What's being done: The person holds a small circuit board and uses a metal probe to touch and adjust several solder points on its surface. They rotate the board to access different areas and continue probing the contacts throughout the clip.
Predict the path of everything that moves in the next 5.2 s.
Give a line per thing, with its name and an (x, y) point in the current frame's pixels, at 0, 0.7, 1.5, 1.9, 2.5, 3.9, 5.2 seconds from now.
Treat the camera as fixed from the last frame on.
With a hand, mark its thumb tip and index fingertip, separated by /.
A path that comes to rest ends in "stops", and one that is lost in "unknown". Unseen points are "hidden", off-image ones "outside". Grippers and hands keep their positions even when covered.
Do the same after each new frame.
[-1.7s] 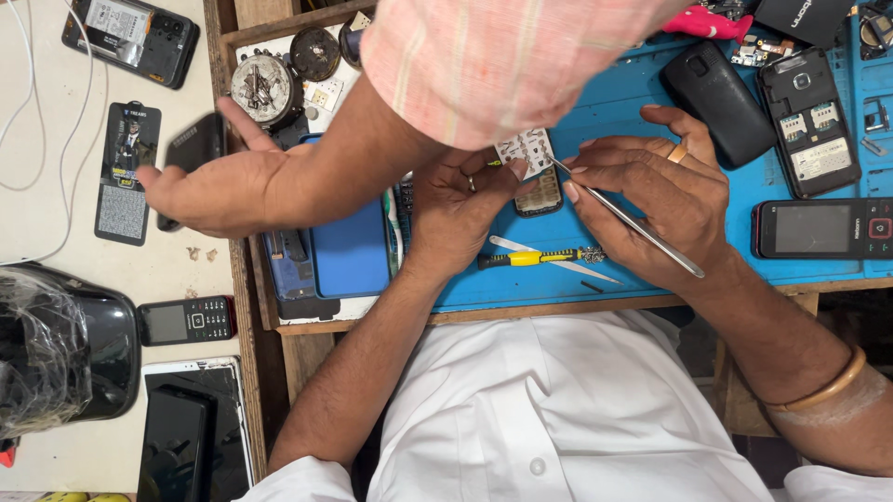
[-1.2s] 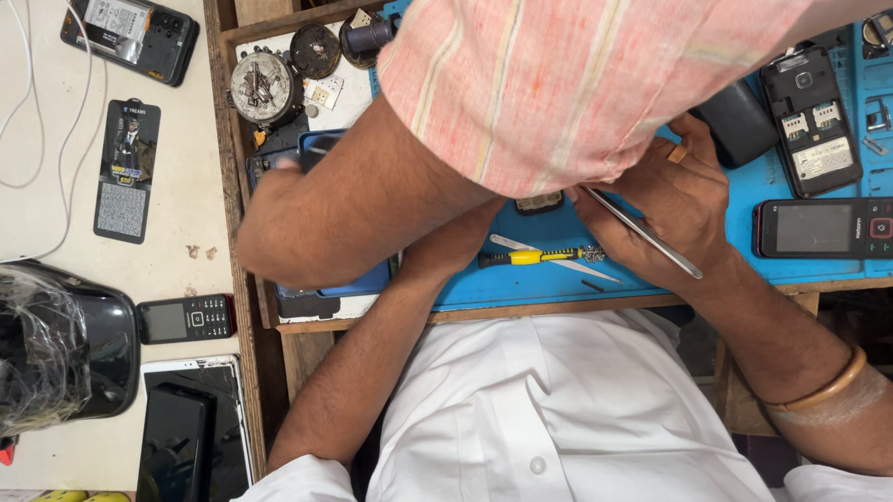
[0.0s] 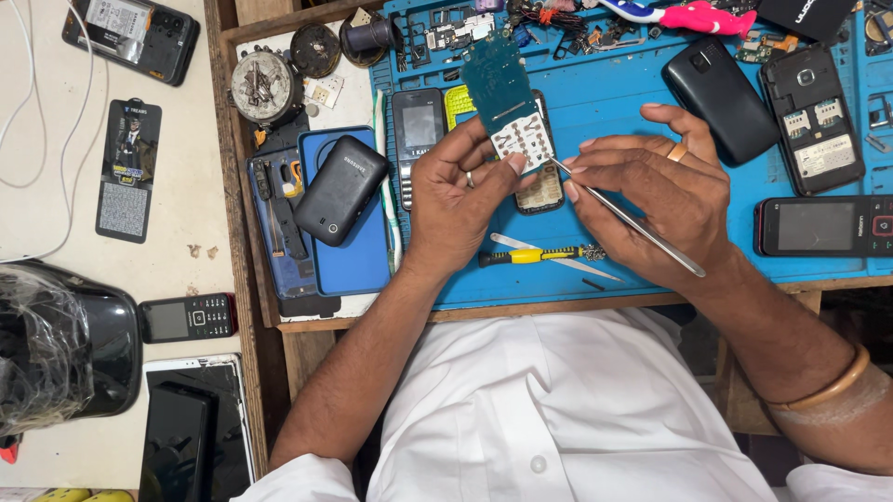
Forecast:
green circuit board with white keypad film: (509, 109) (521, 112) (531, 116) (533, 117) (528, 115) (522, 111) (516, 105)
left hand: (516, 159)/(514, 117) (522, 166)/(526, 119) (525, 172)/(529, 121) (527, 174)/(531, 122) (525, 168)/(532, 120) (522, 166)/(525, 115) (496, 144)/(511, 110)

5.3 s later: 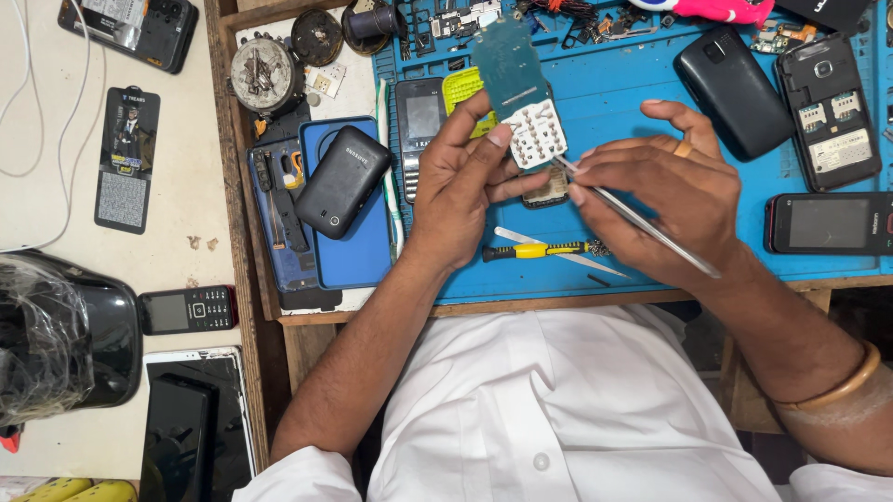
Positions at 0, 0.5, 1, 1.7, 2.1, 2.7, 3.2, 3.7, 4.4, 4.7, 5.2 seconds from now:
green circuit board with white keypad film: (519, 95) (541, 105) (549, 108) (543, 105) (546, 109) (551, 110) (559, 120) (552, 138) (513, 111) stops
metal tweezers (probe): (638, 218) (641, 194) (645, 191) (642, 193) (641, 193) (644, 187) (649, 193) (664, 190) (629, 226) stops
left hand: (500, 133)/(504, 90) (517, 146)/(520, 96) (520, 151)/(524, 95) (516, 148)/(515, 92) (536, 166)/(523, 92) (521, 152)/(525, 94) (539, 165)/(542, 118) (536, 162)/(546, 185) (500, 136)/(515, 153) (500, 137)/(510, 157) (504, 139)/(509, 161)
right hand: (574, 183)/(586, 182) (581, 172)/(594, 157) (589, 166)/(596, 152) (584, 172)/(590, 157) (585, 172)/(592, 155) (585, 165)/(594, 153) (585, 169)/(592, 156) (595, 169)/(603, 164) (576, 208)/(581, 181) (574, 210)/(578, 191) (573, 208)/(574, 193)

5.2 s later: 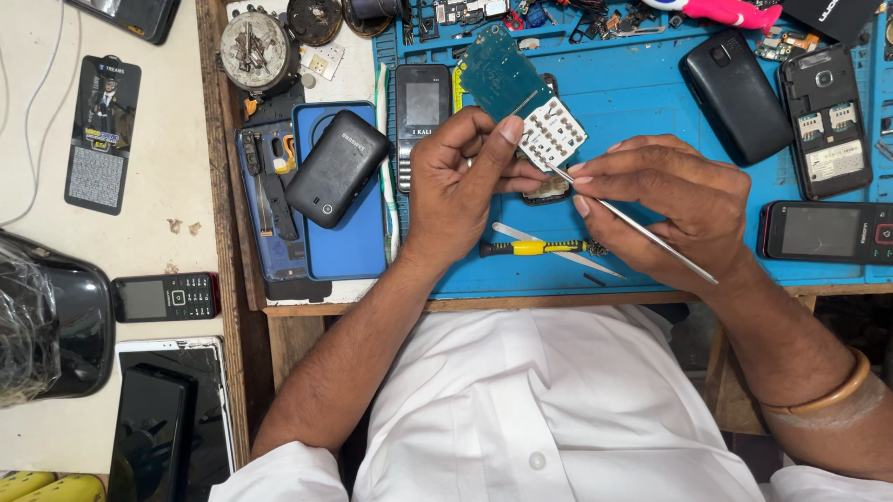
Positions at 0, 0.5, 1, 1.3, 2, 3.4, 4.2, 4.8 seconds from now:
green circuit board with white keypad film: (520, 99) (517, 98) (519, 98) (520, 98) (523, 100) (537, 106) (541, 110) (544, 112)
left hand: (510, 126)/(514, 149) (507, 122)/(509, 148) (508, 125)/(513, 146) (511, 123)/(514, 147) (513, 127)/(520, 145) (524, 134)/(524, 156) (514, 128)/(536, 149) (520, 132)/(539, 153)

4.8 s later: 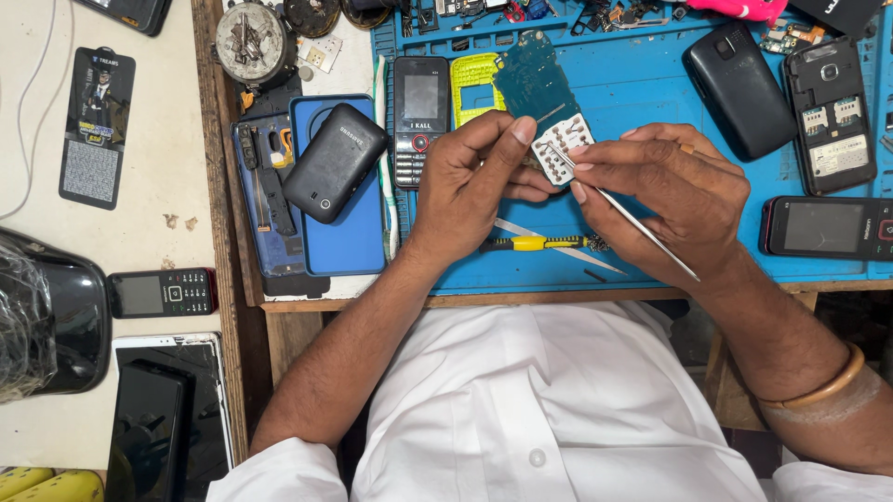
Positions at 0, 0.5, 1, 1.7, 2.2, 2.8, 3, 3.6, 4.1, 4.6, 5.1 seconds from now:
green circuit board with white keypad film: (546, 109) (546, 108) (546, 107) (549, 109) (529, 97) (526, 92) (523, 92) (543, 102) (552, 93) (573, 84) (574, 94)
metal tweezers (probe): (625, 215) (625, 217) (624, 222) (619, 216) (728, 175) (701, 165) (690, 168) (686, 190) (752, 200) (725, 216) (713, 219)
left hand: (521, 129)/(540, 149) (519, 129)/(538, 150) (520, 127)/(539, 148) (526, 131)/(545, 152) (505, 118)/(526, 143) (501, 111)/(522, 137) (496, 107)/(520, 135) (512, 122)/(531, 142) (536, 121)/(549, 125) (557, 115)/(564, 117) (565, 128)/(559, 142)
right hand: (578, 186)/(585, 173) (575, 187)/(580, 177) (573, 188)/(577, 178) (571, 188)/(577, 176) (675, 128)/(672, 125) (632, 137)/(630, 132) (616, 147)/(626, 138) (598, 170)/(609, 151) (603, 156)/(611, 145) (599, 161)/(610, 146) (601, 158)/(601, 158)

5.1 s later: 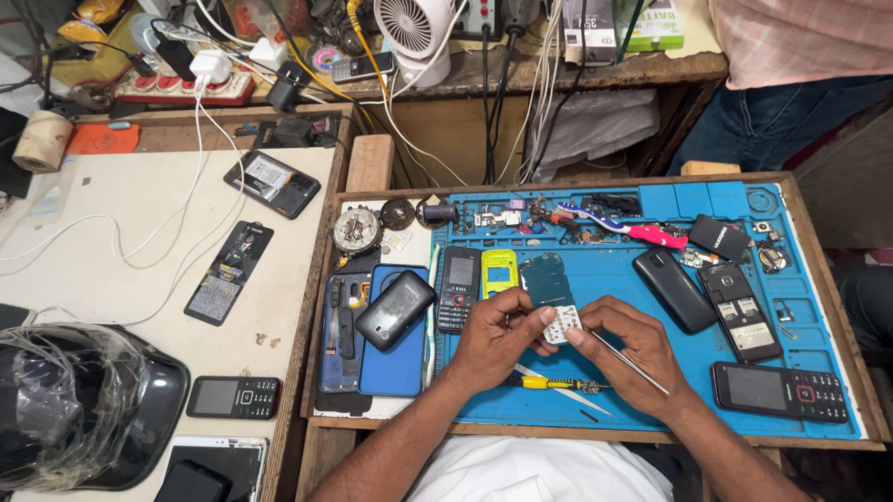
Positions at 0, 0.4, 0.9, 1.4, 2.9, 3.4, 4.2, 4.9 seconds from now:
green circuit board with white keypad film: (553, 298) (536, 287) (456, 263) (426, 244) (514, 263) (495, 252) (515, 272) (548, 251)
metal tweezers (probe): (624, 358) (622, 323) (567, 326) stops
phone front housing with beige keypad: (545, 339) (545, 339) (545, 339) (545, 339) (545, 273) (547, 275) (545, 267) (504, 255)
left hand: (548, 316)/(545, 326) (532, 298)/(520, 309) (467, 270)/(475, 254) (419, 249)/(423, 260) (511, 290)/(508, 248) (483, 269)/(487, 247) (503, 281)/(506, 272) (497, 274)/(508, 258)
right hand: (573, 338)/(574, 340) (595, 330)/(612, 301) (624, 333)/(618, 313) (550, 370)/(540, 349) (535, 321)/(550, 279) (546, 316)/(559, 276) (547, 310)/(557, 273) (565, 279)/(566, 272)

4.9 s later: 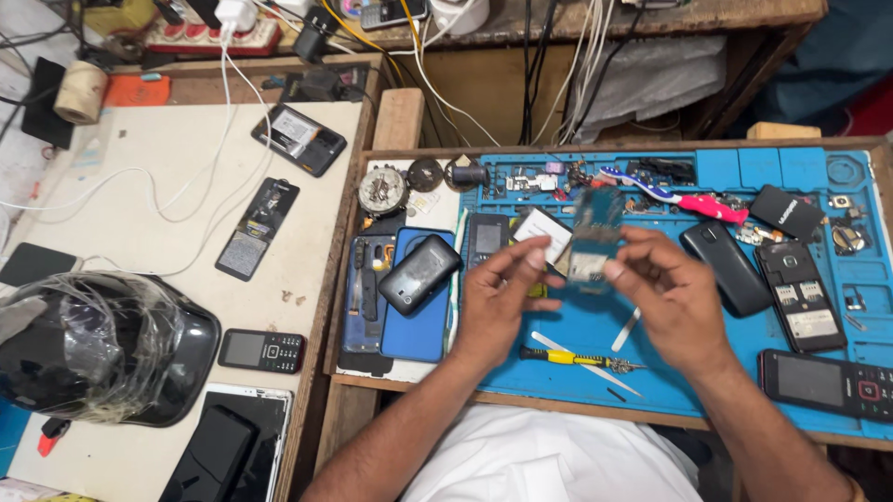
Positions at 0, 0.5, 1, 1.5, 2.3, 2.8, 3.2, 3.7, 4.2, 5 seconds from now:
green circuit board with white keypad film: (594, 240) (705, 223) (663, 215) (659, 244) (648, 239) (571, 281) (575, 277) (566, 280) (561, 265) (563, 272)
phone front housing with beige keypad: (546, 243) (557, 260) (554, 261) (544, 254) (555, 266) (545, 256) (551, 260) (559, 275) (557, 264) (559, 275)
left hand: (539, 262)/(550, 245) (538, 260)/(526, 215) (537, 260)/(518, 209) (528, 258)/(505, 208) (546, 266)/(524, 210) (546, 269)/(530, 212) (545, 265)/(537, 215) (549, 272)/(537, 220) (547, 268)/(532, 216) (560, 293)/(547, 218)
right hand: (613, 270)/(614, 263) (682, 251)/(665, 230) (683, 247)/(677, 234) (677, 242)/(680, 235) (667, 255)/(672, 238) (600, 311)/(592, 294) (597, 300)/(600, 254) (580, 304)/(582, 254) (564, 318)/(580, 241) (577, 321)/(576, 249)

